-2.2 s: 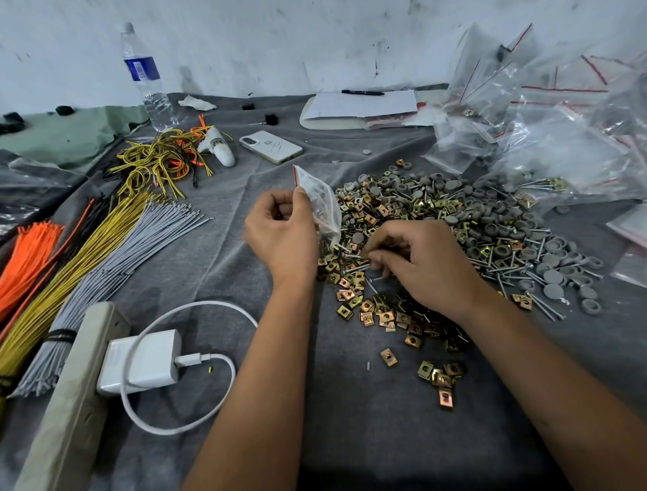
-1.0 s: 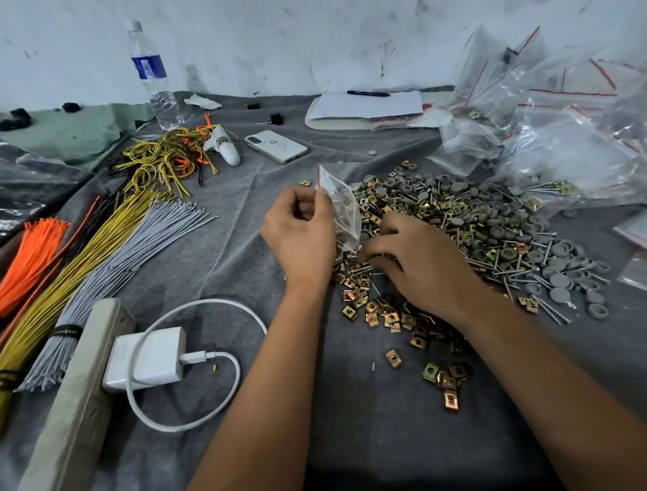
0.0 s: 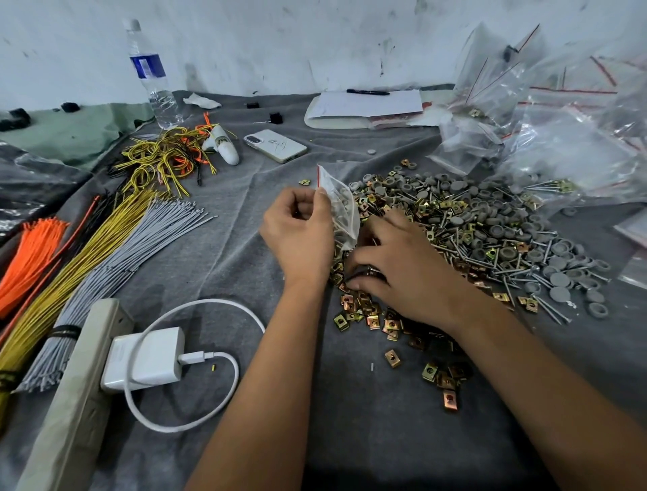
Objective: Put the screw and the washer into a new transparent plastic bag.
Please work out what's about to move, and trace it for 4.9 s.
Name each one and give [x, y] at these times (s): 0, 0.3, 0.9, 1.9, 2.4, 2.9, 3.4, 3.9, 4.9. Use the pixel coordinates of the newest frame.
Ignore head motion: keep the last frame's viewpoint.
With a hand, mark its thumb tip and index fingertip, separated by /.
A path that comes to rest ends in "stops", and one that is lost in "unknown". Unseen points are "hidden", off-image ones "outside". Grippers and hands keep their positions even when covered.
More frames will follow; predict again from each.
clear zip bag with red seal: [340, 210] [342, 210] [370, 233] [317, 211] [371, 239] [364, 230] [330, 211] [367, 223] [421, 207]
silver screw: hidden [350, 271] [377, 221] hidden hidden hidden hidden hidden hidden
left hand: [317, 193]/[323, 202] [319, 194]/[324, 203] [369, 209]/[366, 219] [297, 193]/[296, 194] [372, 214]/[366, 220] [348, 198]/[348, 196] [306, 189]/[307, 193] [351, 193]/[347, 197] [369, 184]/[358, 169]
right hand: [347, 284]/[346, 267] [353, 267]/[356, 261] [388, 221]/[386, 209] [364, 279]/[367, 271] [391, 222]/[387, 213] [394, 217]/[393, 200] [340, 296]/[344, 285] [403, 212]/[401, 197] [494, 166]/[476, 161]

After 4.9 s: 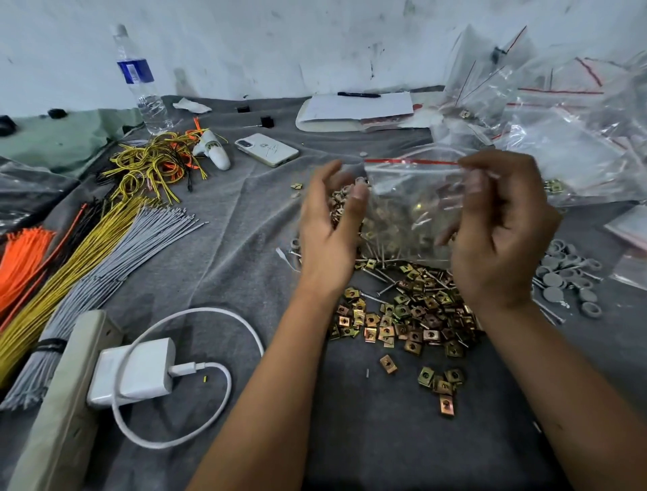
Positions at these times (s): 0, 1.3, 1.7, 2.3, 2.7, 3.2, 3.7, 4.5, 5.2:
clear zip bag with red seal: [412, 211] [386, 243] [392, 260] [397, 270] [397, 271] [397, 269] [395, 267] [394, 264] [393, 261]
left hand: [360, 188]/[350, 172] [326, 197]/[333, 205] [354, 208]/[347, 202] [389, 225]/[384, 228] [391, 229]/[389, 229] [378, 221]/[376, 223] [374, 221]/[377, 223] [366, 217]/[364, 216] [358, 216]/[354, 220]
right hand: [484, 168]/[467, 164] [418, 221]/[417, 246] [421, 206]/[416, 210] [399, 220]/[402, 213] [401, 228]/[401, 223] [406, 218]/[408, 216] [412, 215]/[412, 215] [416, 213]/[415, 211] [420, 204]/[419, 201]

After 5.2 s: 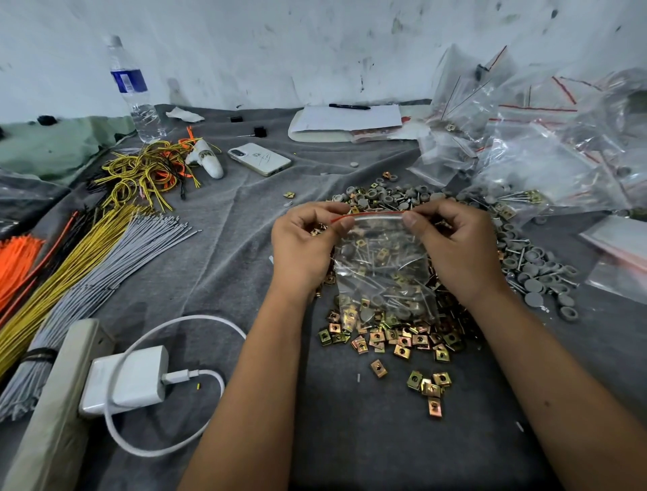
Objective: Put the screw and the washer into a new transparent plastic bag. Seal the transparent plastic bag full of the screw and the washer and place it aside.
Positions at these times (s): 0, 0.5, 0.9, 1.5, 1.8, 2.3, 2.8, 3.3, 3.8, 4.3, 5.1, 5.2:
clear zip bag with red seal: [383, 268] [381, 259] [385, 274] [384, 283] [385, 285] [374, 282] [364, 251] [479, 138] [532, 166] [545, 169] stops
left hand: [349, 225]/[345, 229] [341, 209]/[339, 214] [378, 219]/[372, 207] [385, 229]/[378, 233] [385, 225]/[376, 237] [366, 201]/[336, 238] [315, 187]/[313, 242] [423, 95]/[403, 129] [567, 208]/[555, 177] [644, 248]/[629, 242] [614, 242]/[612, 234] [609, 238]/[593, 232]
right hand: [408, 214]/[407, 211] [414, 204]/[410, 202] [391, 231]/[386, 219] [386, 237]/[384, 227] [385, 238]/[383, 230] [371, 247]/[369, 239] [388, 227]/[387, 241] [529, 117]/[518, 132] [627, 250]/outside outside outside outside

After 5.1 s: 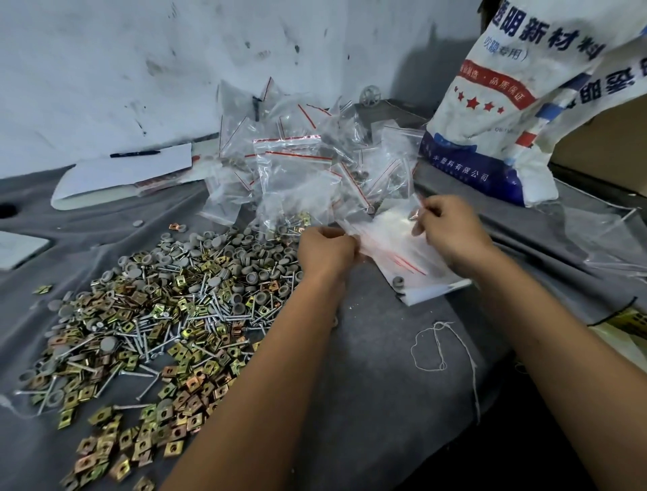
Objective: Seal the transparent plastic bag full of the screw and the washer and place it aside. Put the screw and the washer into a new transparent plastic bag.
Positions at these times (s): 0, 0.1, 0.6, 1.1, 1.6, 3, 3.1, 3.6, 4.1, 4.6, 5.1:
clear zip bag with red seal: [392, 229] [396, 217] [270, 229] [105, 332] [125, 301] [134, 284] [123, 282] [137, 269] outside outside [41, 356]
left hand: [355, 243]/[349, 239] [352, 241]/[341, 238] [239, 204]/[276, 210] [41, 300]/[11, 298] [191, 308]/[159, 297] [134, 309]/[129, 329] [93, 308]/[95, 326] [141, 308]/[131, 322] outside [91, 320]/[94, 325] [113, 302]/[124, 279]
right hand: [419, 210]/[410, 223] [430, 190]/[421, 197] [270, 179]/[237, 183] [155, 306]/[161, 321] [152, 288]/[171, 302] [182, 291]/[186, 301] [195, 279]/[198, 292] [166, 304]/[178, 303] [143, 377]/[149, 348] [154, 352]/[157, 343] [145, 321]/[138, 305]

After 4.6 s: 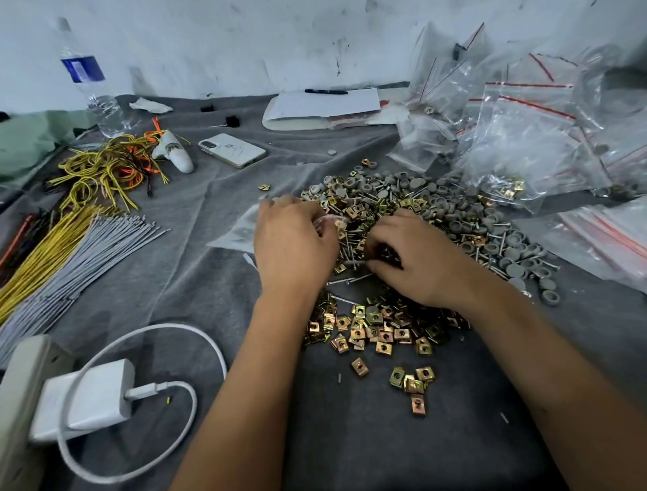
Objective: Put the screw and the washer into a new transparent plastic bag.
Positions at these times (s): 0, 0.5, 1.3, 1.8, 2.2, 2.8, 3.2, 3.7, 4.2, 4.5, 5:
clear zip bag with red seal: [258, 230] [291, 231] [293, 235] [295, 234] [299, 231] [295, 233] [329, 219] [308, 209] [315, 228] [296, 233] [300, 202]
silver screw: [344, 300] [344, 300] [344, 300] [344, 300] [344, 300] [344, 300] [344, 300] [341, 298] [362, 214] hidden hidden
left hand: [324, 216]/[321, 222] [353, 204]/[360, 188] [327, 199]/[337, 181] [344, 203]/[352, 189] [314, 194]/[330, 181] [340, 199]/[350, 184] [323, 194]/[337, 183] [285, 192]/[306, 185] [332, 195]/[340, 183] [339, 197]/[354, 189] [271, 188]/[296, 184]
right hand: [364, 261]/[366, 255] [372, 230]/[374, 214] [368, 228]/[372, 226] [379, 220]/[383, 201] [350, 275]/[348, 259] [371, 224]/[369, 215] [370, 225]/[376, 214] [332, 307]/[348, 293] [374, 217]/[377, 213] [369, 224]/[366, 200] [327, 286]/[319, 269]

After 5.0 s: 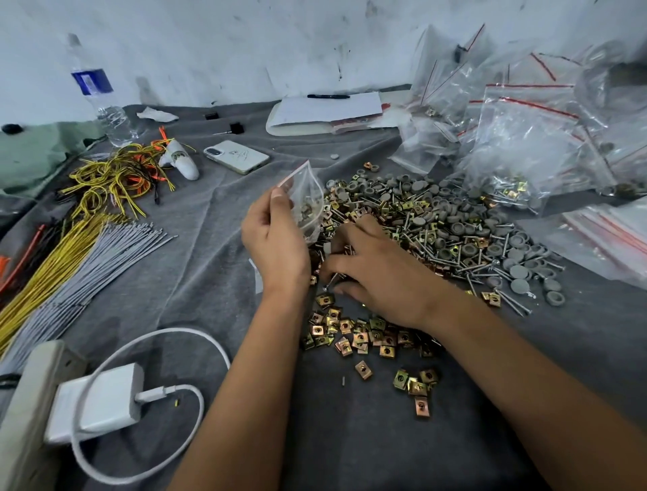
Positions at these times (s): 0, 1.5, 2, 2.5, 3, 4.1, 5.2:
clear zip bag with red seal: [302, 208] [273, 198] [299, 242] [329, 216] [278, 197] [366, 225] [374, 228]
round grey washer: hidden [381, 321] [374, 248] hidden hidden hidden hidden
left hand: [274, 194]/[298, 190] [238, 193]/[260, 180] [338, 201]/[345, 233] [307, 190]/[328, 212] [240, 193]/[265, 181] [346, 205]/[354, 226] [356, 212]/[358, 224]
right hand: [330, 289]/[323, 273] [375, 322]/[367, 309] [373, 251]/[368, 240] [389, 206]/[389, 200] [345, 264]/[318, 243] [446, 202]/[456, 193] [422, 209]/[426, 207]

